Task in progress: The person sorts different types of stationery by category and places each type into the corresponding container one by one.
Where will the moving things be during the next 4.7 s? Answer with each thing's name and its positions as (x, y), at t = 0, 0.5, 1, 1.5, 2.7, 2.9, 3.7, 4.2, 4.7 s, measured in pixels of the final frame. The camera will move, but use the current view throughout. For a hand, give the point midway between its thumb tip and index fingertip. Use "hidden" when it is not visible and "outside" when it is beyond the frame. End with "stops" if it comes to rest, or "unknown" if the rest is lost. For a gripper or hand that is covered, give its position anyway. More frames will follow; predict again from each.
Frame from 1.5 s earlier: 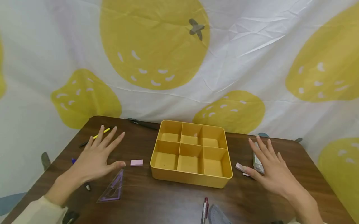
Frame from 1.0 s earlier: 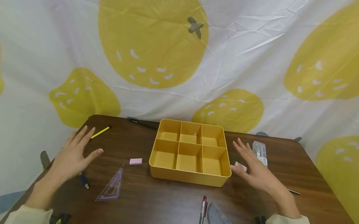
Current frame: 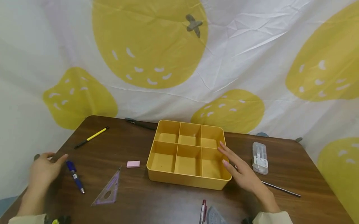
blue pen: (75, 177) (76, 177) (76, 177) (73, 178) (75, 173) (75, 172) (83, 167) (86, 165) (90, 162)
left hand: (68, 151) (72, 153) (80, 163) (79, 166) (81, 160) (81, 159) (89, 150) (89, 148) (91, 146)

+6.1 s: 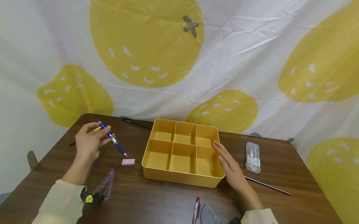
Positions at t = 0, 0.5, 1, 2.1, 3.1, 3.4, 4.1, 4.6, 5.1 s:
blue pen: (113, 139) (123, 129) (136, 122) (156, 126) (161, 130) stops
left hand: (112, 125) (121, 116) (133, 109) (153, 112) (163, 120) (164, 121) (164, 121) stops

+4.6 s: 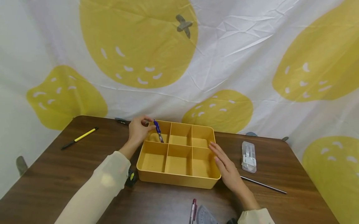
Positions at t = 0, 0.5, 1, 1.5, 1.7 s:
left hand: (158, 123) (157, 125) (157, 125) (150, 125) (147, 126)

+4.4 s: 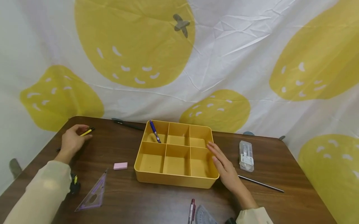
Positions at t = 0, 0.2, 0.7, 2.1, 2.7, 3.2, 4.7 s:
yellow and black pen: (79, 137) (78, 140) (78, 142) (79, 144) (78, 145) (85, 141) (107, 135)
left hand: (97, 130) (97, 130) (102, 134) (102, 142) (102, 141) (106, 135) (116, 119)

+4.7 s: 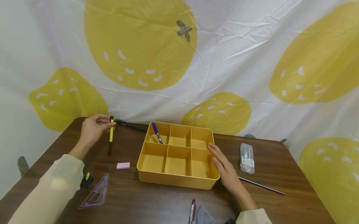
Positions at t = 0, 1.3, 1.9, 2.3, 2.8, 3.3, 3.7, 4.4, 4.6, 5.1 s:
yellow and black pen: (111, 135) (126, 125) (137, 122) (145, 126) (147, 130) (149, 131) (152, 132) stops
left hand: (119, 120) (128, 109) (136, 109) (143, 112) (147, 117) (151, 118) (153, 120) (154, 123) stops

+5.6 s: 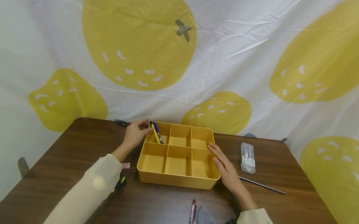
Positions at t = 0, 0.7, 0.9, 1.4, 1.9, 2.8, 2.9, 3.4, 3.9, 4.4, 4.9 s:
left hand: (155, 122) (144, 123) (140, 126) (134, 138) (132, 152) (133, 162) stops

